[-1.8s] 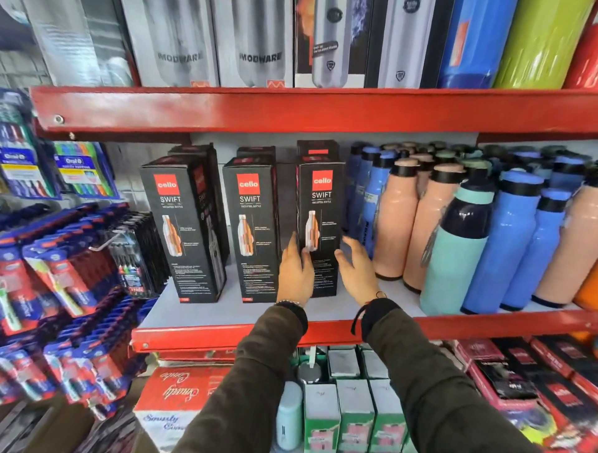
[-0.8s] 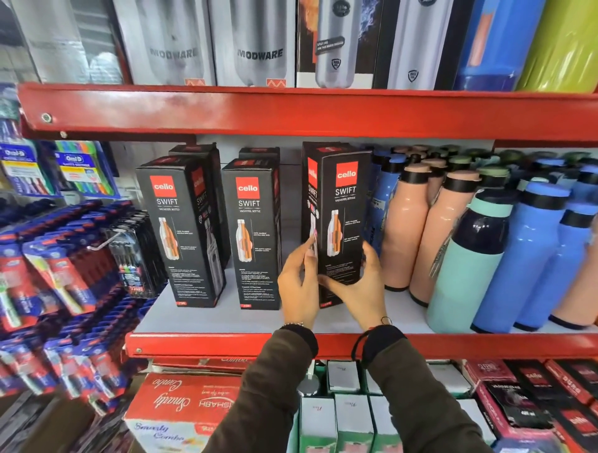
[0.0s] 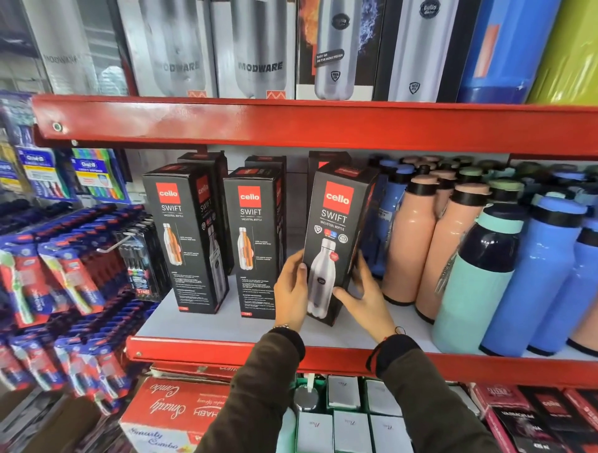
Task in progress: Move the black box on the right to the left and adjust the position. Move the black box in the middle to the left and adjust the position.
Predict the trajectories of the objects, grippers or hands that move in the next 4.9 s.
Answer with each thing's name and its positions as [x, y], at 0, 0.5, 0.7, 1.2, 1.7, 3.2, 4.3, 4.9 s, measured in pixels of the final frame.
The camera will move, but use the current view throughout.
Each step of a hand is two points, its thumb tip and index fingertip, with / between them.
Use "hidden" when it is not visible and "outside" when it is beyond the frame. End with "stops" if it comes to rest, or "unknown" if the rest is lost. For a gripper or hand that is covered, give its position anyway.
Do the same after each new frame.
left hand: [303, 267]/[308, 251] [305, 271]/[307, 252] [301, 273]/[301, 253] [308, 276]/[304, 255] [282, 282]/[284, 267] [229, 260]/[231, 246] [235, 272]/[237, 256] [203, 268]/[204, 253]
right hand: [332, 289]/[352, 247] [342, 285]/[348, 251] [341, 285]/[340, 252] [343, 285]/[348, 261] [333, 282]/[335, 271] [247, 278]/[283, 244] [269, 278]/[279, 250] [255, 275]/[258, 260]

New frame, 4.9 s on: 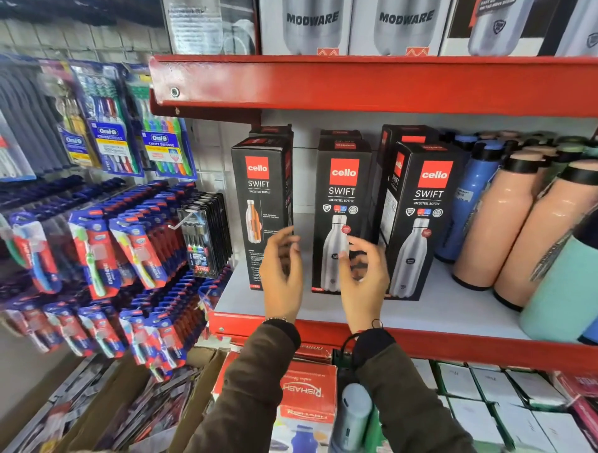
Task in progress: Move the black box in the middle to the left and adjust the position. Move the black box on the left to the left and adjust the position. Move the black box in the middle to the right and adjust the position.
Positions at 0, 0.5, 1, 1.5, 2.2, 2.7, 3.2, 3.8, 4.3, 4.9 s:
black Cello Swift bottle box: [264, 214] [265, 213] [270, 212] [265, 211] [261, 213] [262, 216] [255, 230] stops
left hand: [293, 246]/[292, 230] [245, 238]/[251, 226] [228, 232]/[246, 228] [235, 230]/[247, 222] [241, 243]/[245, 232] [241, 246]/[248, 236] [232, 266]/[235, 258] [224, 280]/[214, 264] [319, 250]/[304, 227] [317, 253]/[313, 242]
right hand: [344, 254]/[349, 239] [277, 258]/[288, 239] [246, 254]/[279, 234] [254, 258]/[291, 223] [276, 256]/[284, 226] [278, 251]/[285, 231] [275, 275]/[282, 254] [305, 275]/[306, 260] [358, 253]/[367, 237] [352, 261]/[360, 250]

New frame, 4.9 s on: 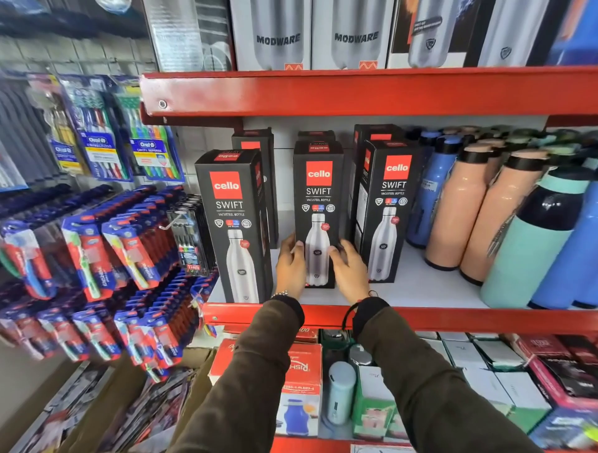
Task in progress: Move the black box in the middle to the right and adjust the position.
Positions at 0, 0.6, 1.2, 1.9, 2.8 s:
black Cello Swift bottle box: [386, 213] [386, 213] [386, 213] [384, 214] [395, 230]
black Cello Swift bottle box: [318, 215] [320, 227] stops
left hand: [298, 243]/[295, 234] [299, 261]/[295, 251] [304, 286]/[292, 263] [368, 242]/[353, 232] [375, 263]/[369, 251]
right hand: [330, 249]/[338, 239] [334, 266]/[336, 253] [352, 272]/[353, 259] [396, 244]/[400, 234] [411, 266]/[410, 254]

